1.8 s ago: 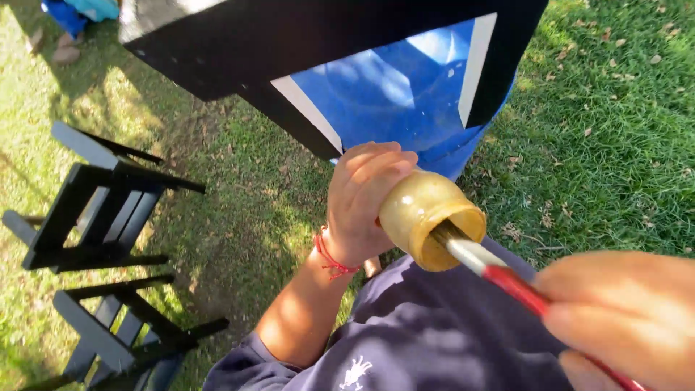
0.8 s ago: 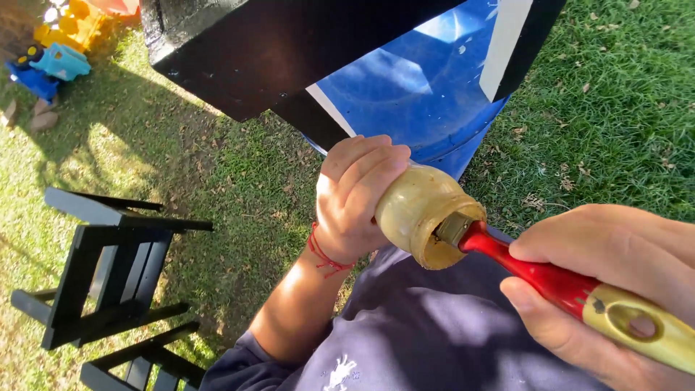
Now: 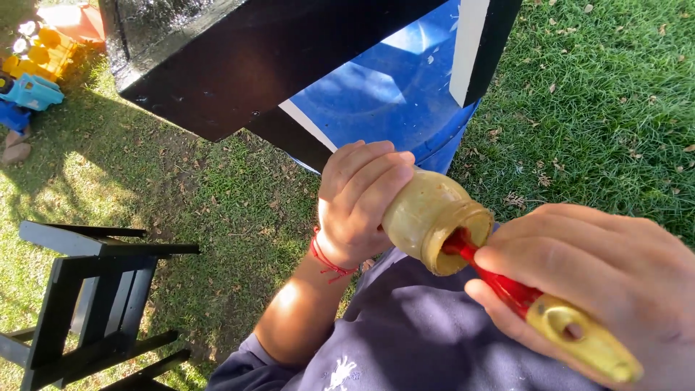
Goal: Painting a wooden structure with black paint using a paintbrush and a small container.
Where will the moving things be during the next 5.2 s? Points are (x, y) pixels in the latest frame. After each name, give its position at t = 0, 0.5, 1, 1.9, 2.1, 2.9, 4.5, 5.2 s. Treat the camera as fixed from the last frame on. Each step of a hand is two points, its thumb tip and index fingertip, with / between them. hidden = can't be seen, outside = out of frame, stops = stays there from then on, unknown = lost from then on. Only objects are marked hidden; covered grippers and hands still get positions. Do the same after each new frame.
yellowish plastic jar: (433, 218) (415, 214) (404, 186) (267, 249) (250, 266) (232, 263) (254, 235) (278, 242)
red-handled paintbrush: (527, 302) (532, 210) (548, 169) (331, 128) (422, 68) (465, 9) (586, 12) outside
left hand: (404, 197)/(406, 172) (422, 202)/(386, 166) (443, 198)/(384, 152) (269, 283)/(266, 215) (254, 283)/(255, 227) (263, 287)/(246, 234) (244, 230)/(259, 218) (315, 266)/(278, 210)
right hand: (464, 290)/(480, 262) (538, 188)/(513, 193) (621, 147)/(570, 153) (353, 149)/(329, 145) (432, 82)/(429, 56) (482, 26)/outside (581, 37)/(562, 39) outside

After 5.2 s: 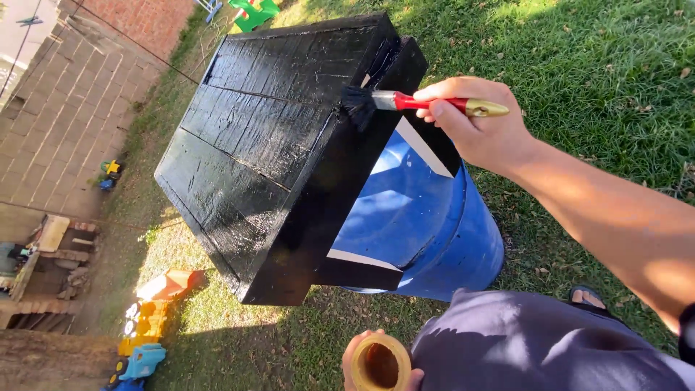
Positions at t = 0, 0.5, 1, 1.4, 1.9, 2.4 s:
yellowish plastic jar: (380, 364) (392, 363) (388, 361) (392, 347) (395, 342) (392, 336)
red-handled paintbrush: (421, 103) (368, 218) (475, 99) (423, 137) (489, 48) (431, 146)
left hand: (423, 369)/(366, 335) (436, 368)/(374, 333) (436, 364)/(375, 338) (434, 353)/(379, 321) (440, 350)/(387, 318) (435, 348)/(387, 313)
right hand: (431, 102)/(416, 98) (380, 236)/(363, 231) (484, 103)/(471, 108) (425, 142)/(411, 140) (494, 62)/(482, 52) (449, 152)/(430, 151)

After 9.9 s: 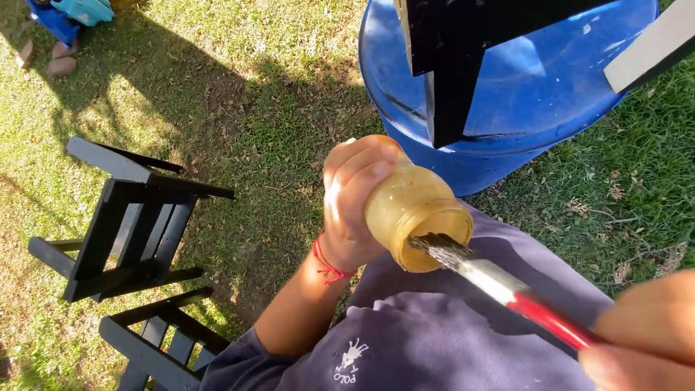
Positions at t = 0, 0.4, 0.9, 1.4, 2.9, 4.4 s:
yellowish plastic jar: (415, 214) (413, 214) (420, 227) (430, 239) (435, 189) (278, 202)
red-handled paintbrush: (521, 300) (504, 308) (494, 279) (505, 281) (565, 218) (543, 197)
left hand: (412, 191)/(383, 169) (404, 198)/(382, 181) (396, 180)/(393, 213) (437, 225)/(408, 193) (440, 173)/(405, 148) (307, 214)/(278, 164)
right hand: outside/(586, 343) (487, 296)/(475, 264) (480, 288)/(466, 299) (486, 287)/(465, 268) (590, 212)/(557, 200) (565, 249)/(564, 203)

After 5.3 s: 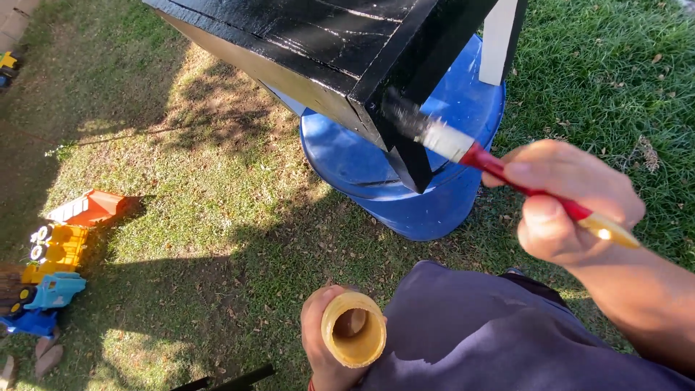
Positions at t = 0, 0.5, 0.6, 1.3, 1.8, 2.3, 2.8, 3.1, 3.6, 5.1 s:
yellowish plastic jar: (354, 329) (360, 334) (365, 336) (369, 342) (377, 339) (390, 338) (385, 326) (382, 323) (387, 313) (462, 294)
red-handled paintbrush: (502, 171) (487, 157) (461, 159) (458, 188) (465, 176) (529, 72) (488, 152) (553, 18) (503, 126) outside
left hand: (377, 313)/(335, 296) (395, 322)/(339, 300) (399, 327)/(344, 298) (403, 336)/(348, 305) (411, 334)/(355, 301) (429, 333)/(364, 299) (420, 323)/(365, 290) (416, 321)/(358, 288) (424, 314)/(372, 280) (501, 288)/(435, 259)
right hand: (536, 195)/(508, 172) (516, 171)/(497, 154) (477, 184)/(459, 156) (467, 201)/(453, 189) (476, 189)/(459, 176) (540, 85)/(520, 74) (510, 157)/(470, 156) (567, 18)/(539, 19) (521, 132)/(485, 125) outside

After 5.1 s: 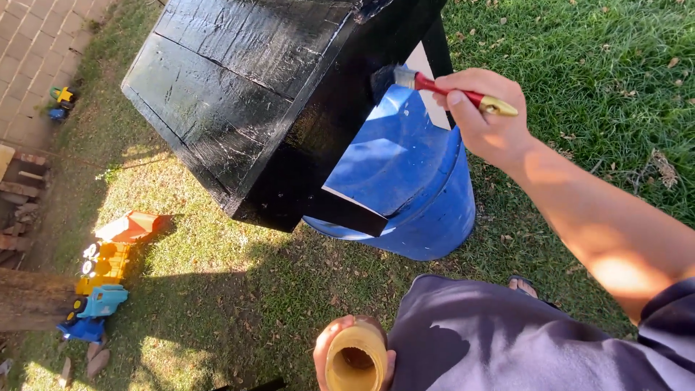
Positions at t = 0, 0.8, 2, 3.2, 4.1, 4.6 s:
yellowish plastic jar: (356, 358) (360, 347) (358, 349) (336, 363) (308, 369) (313, 366)
red-handled paintbrush: (443, 89) (448, 113) (447, 128) (362, 224) (366, 211) (376, 191)
left hand: (393, 354)/(338, 323) (395, 351)/(338, 325) (396, 343)/(341, 319) (371, 364)/(318, 332) (339, 373)/(295, 335) (345, 368)/(301, 331)
right hand: (453, 90)/(436, 86) (458, 115)/(435, 112) (443, 127)/(440, 139) (374, 241)/(362, 228) (372, 220)/(368, 208) (385, 204)/(376, 193)

